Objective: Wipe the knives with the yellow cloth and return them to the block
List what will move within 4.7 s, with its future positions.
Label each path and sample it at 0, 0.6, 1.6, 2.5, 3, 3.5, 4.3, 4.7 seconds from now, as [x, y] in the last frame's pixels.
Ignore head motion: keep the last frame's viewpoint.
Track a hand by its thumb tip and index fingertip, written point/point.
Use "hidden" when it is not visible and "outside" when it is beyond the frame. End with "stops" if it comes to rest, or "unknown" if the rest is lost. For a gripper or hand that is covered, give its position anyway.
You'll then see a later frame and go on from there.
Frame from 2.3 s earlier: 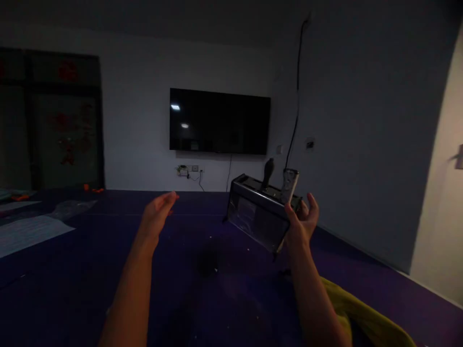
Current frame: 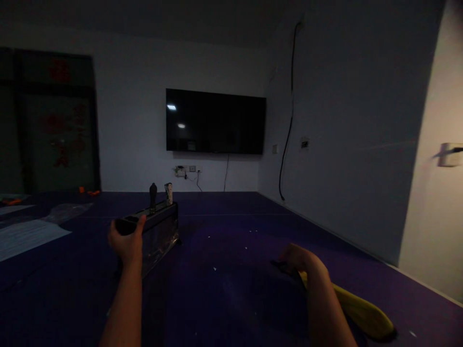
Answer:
steel cleaver: [170, 203] [170, 201] [172, 204] [212, 233] [214, 253] [215, 267] [207, 265] [207, 262]
yellow and grey cloth: [349, 304] [214, 266] [239, 311] [240, 312] [227, 308] [239, 293] [242, 293] [224, 290]
left hand: [143, 218]/[112, 220] [151, 201]/[132, 194] [176, 191]/[173, 193] [230, 252]/[242, 239] unknown
right hand: [276, 260]/[278, 260] [244, 213]/[238, 216] [227, 278]/[226, 295] [239, 259]/[226, 277] [235, 272]/[231, 272] [229, 275]/[227, 270] [250, 270]/[239, 260] [228, 291]/[209, 280]

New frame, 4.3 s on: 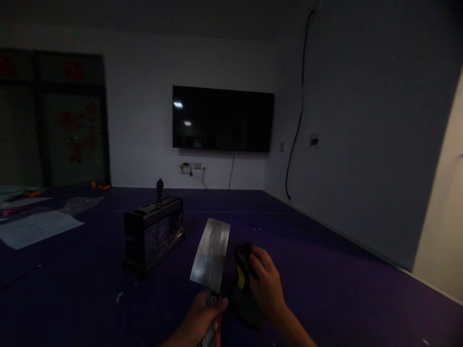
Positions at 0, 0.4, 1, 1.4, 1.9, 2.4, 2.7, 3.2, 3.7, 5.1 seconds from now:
steel cleaver: [211, 259] [211, 256] [211, 257] [213, 261] [212, 259] [209, 257] [209, 257] [213, 257] [216, 260] [228, 269]
yellow and grey cloth: [245, 286] [226, 283] [228, 275] [234, 278] [227, 283] [221, 280] [221, 281] [222, 283] [225, 278] [252, 266]
left hand: [227, 297]/[222, 312] [227, 299]/[218, 320] [228, 298]/[226, 308] [228, 299]/[222, 309] [230, 304]/[225, 314] [226, 297]/[220, 316] [226, 298]/[220, 312] [228, 303]/[223, 316] [229, 305]/[223, 310] [240, 333]/[226, 314]
right hand: [253, 266]/[242, 256] [231, 285]/[212, 273] [230, 294]/[221, 269] [243, 273]/[231, 257] [229, 288]/[214, 282] [229, 299]/[210, 283] [224, 296]/[208, 281] [223, 294]/[212, 286] [226, 282]/[216, 277] [262, 268]/[244, 245]

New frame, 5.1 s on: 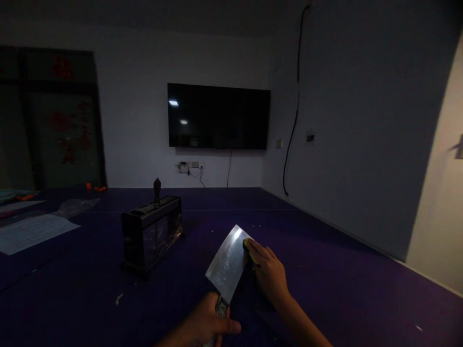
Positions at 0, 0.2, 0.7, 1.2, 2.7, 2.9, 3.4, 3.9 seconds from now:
yellow and grey cloth: [252, 262] [247, 264] [231, 275] [221, 285] [249, 262] [252, 261] [254, 258] [239, 265]
left hand: [242, 329]/[227, 311] [242, 328]/[226, 310] [238, 319]/[229, 313] [241, 317]/[236, 312] [236, 328]/[230, 314] stops
right hand: [262, 264]/[244, 243] [259, 268]/[238, 247] [243, 279]/[222, 266] [223, 294]/[209, 286] [261, 267]/[243, 247] [264, 265]/[247, 245] [261, 261]/[249, 242] [243, 263]/[232, 250]

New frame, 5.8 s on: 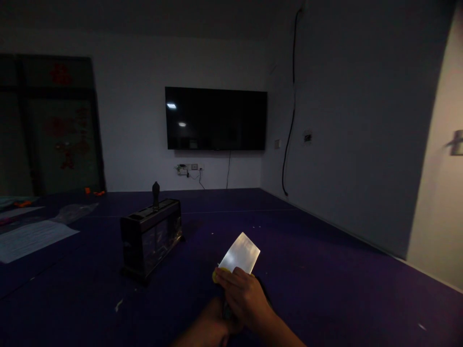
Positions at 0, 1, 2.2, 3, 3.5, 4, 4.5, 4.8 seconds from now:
steel cleaver: [237, 263] [241, 279] [229, 262] [227, 270] [230, 272] [228, 271] stops
yellow and grey cloth: [221, 280] [260, 259] [222, 285] [237, 271] [253, 261] [249, 261] [240, 266] [241, 267]
left hand: [248, 328]/[242, 325] [242, 338]/[234, 320] [243, 320]/[239, 318] [239, 320]/[231, 312] [238, 325]/[230, 314] [241, 319]/[230, 313] stops
right hand: [225, 287]/[213, 279] [263, 251]/[254, 239] [226, 296]/[208, 286] [244, 269]/[230, 257] [258, 258]/[248, 247] [255, 260]/[244, 249] [247, 268]/[233, 257] [248, 266]/[235, 256]

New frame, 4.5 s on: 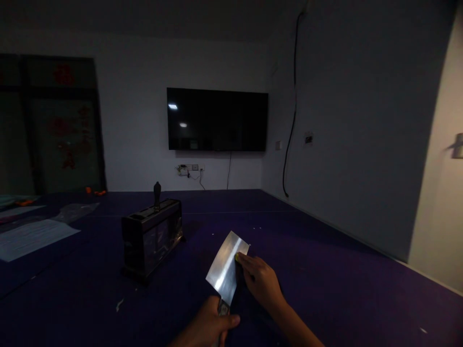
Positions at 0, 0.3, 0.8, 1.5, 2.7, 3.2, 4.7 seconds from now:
steel cleaver: [226, 270] [227, 271] [229, 272] [221, 268] [223, 256] [236, 261] [219, 259]
yellow and grey cloth: [240, 267] [241, 268] [252, 262] [238, 269] [248, 288] [253, 294] [237, 272]
left hand: [236, 318]/[228, 313] [239, 318]/[229, 314] [240, 324]/[229, 316] [236, 308]/[226, 309] [221, 289]/[211, 286] [227, 295]/[219, 292] [222, 291]/[213, 322]
right hand: [247, 269]/[234, 259] [248, 268]/[235, 258] [258, 260]/[248, 248] [246, 270]/[233, 258] [247, 263]/[242, 282] [245, 261]/[244, 275] [241, 273]/[228, 265]

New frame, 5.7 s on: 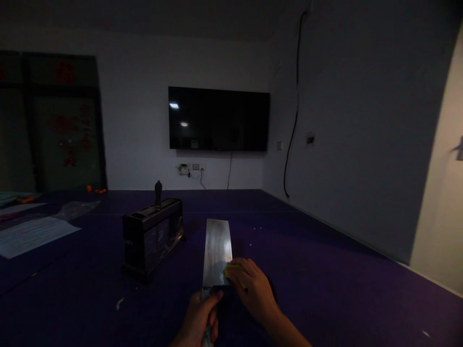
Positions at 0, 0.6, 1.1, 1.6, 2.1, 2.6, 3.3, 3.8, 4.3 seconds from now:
steel cleaver: [217, 256] [218, 257] [224, 259] [220, 258] [226, 261] [221, 259] [228, 265] [239, 274] [240, 276]
yellow and grey cloth: [233, 277] [232, 279] [242, 275] [233, 281] [242, 273] [234, 283] [245, 272] [264, 263] [265, 262]
left hand: [222, 288]/[217, 310] [221, 287]/[215, 313] [226, 293]/[220, 312] [223, 287]/[214, 316] [223, 294]/[216, 311] [222, 288]/[216, 312] [225, 295]/[211, 316] [229, 309]/[223, 315] [231, 311]/[223, 313]
right hand: [232, 276]/[224, 271] [231, 278]/[226, 279] [236, 272]/[232, 272] [232, 280]/[227, 283] [238, 269]/[235, 271] [232, 282]/[228, 284] [242, 265]/[239, 266] [261, 251]/[258, 250] [263, 250]/[258, 248]

